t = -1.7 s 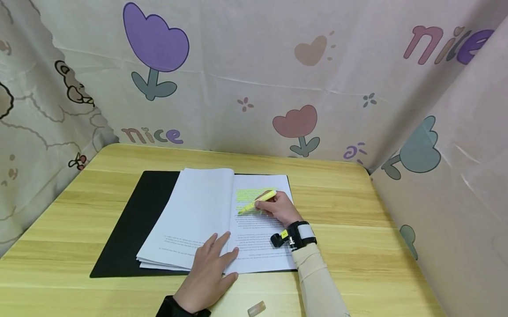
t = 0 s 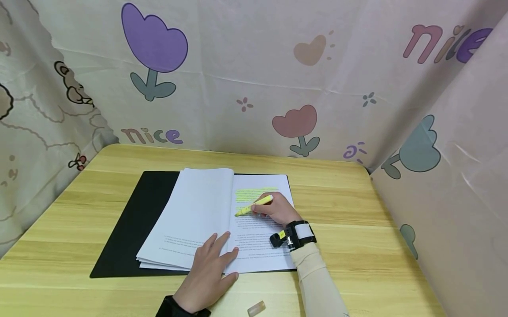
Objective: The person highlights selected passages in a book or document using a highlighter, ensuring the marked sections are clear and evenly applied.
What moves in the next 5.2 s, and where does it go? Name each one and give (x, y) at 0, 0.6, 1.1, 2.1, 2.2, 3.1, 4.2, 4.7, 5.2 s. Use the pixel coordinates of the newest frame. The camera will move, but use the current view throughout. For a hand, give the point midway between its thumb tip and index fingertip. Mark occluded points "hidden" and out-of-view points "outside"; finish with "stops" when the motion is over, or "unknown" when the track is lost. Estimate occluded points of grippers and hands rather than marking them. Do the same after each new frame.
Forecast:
yellow highlighter: (255, 205) (255, 205) (255, 205) (257, 205) (257, 205) (259, 205) (262, 204) stops
right hand: (246, 210) (247, 210) (247, 211) (250, 210) (250, 210) (253, 210) (257, 209) stops

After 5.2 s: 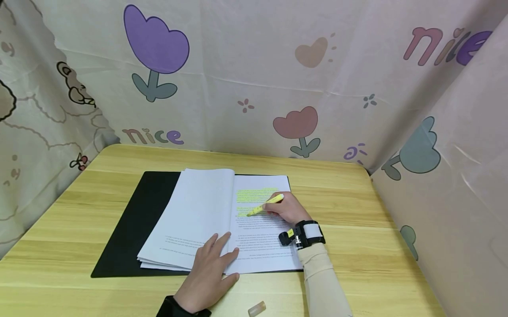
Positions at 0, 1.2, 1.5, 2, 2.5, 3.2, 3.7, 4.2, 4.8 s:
yellow highlighter: (266, 204) (269, 204) (270, 204) (271, 204) (273, 205) (274, 204) (276, 204) stops
right hand: (261, 210) (264, 209) (265, 210) (267, 210) (268, 210) (270, 209) (271, 208) stops

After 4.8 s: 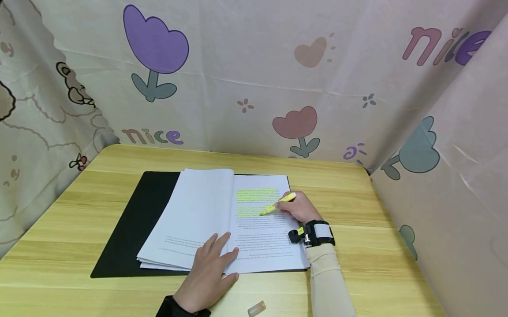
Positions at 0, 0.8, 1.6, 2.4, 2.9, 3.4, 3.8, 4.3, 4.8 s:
yellow highlighter: (279, 203) (281, 204) (282, 203) (286, 203) (287, 203) (290, 203) (293, 203) stops
right hand: (274, 207) (276, 207) (278, 207) (281, 207) (283, 207) (286, 207) (288, 207) (291, 207) (293, 206)

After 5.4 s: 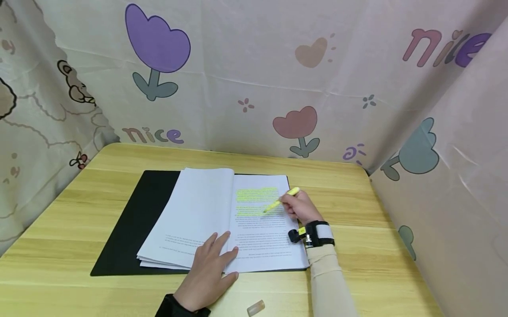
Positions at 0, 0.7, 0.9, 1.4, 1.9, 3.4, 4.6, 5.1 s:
yellow highlighter: (282, 200) (255, 204) (255, 204) (255, 204) (258, 203) (264, 203) (271, 202) (275, 201)
right hand: (276, 202) (249, 206) (248, 207) (248, 208) (252, 207) (259, 206) (266, 205) (270, 204)

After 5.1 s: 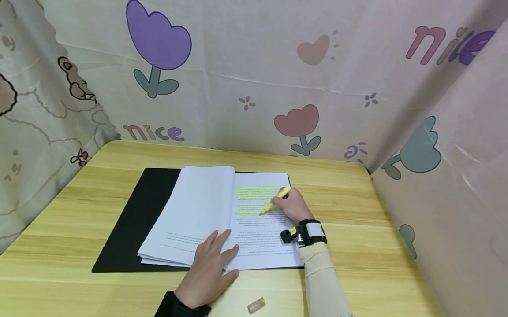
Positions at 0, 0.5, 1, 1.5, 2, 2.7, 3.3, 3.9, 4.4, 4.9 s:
yellow highlighter: (275, 200) (279, 200) (283, 200) (286, 200) (289, 200) (296, 200) (258, 200) (254, 203) (254, 203) (258, 202)
right hand: (271, 203) (275, 203) (279, 203) (281, 202) (283, 202) (290, 202) (255, 202) (246, 206) (248, 206) (253, 206)

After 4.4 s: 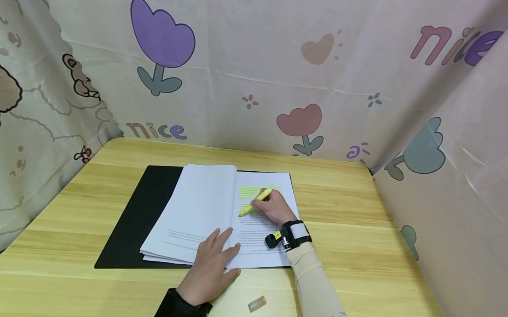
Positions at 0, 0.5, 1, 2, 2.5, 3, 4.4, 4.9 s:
yellow highlighter: (256, 202) (259, 201) (263, 201) (270, 200) (270, 201) (271, 201) (279, 200) (283, 200)
right hand: (250, 205) (255, 205) (258, 204) (265, 204) (266, 203) (266, 204) (274, 203) (278, 203)

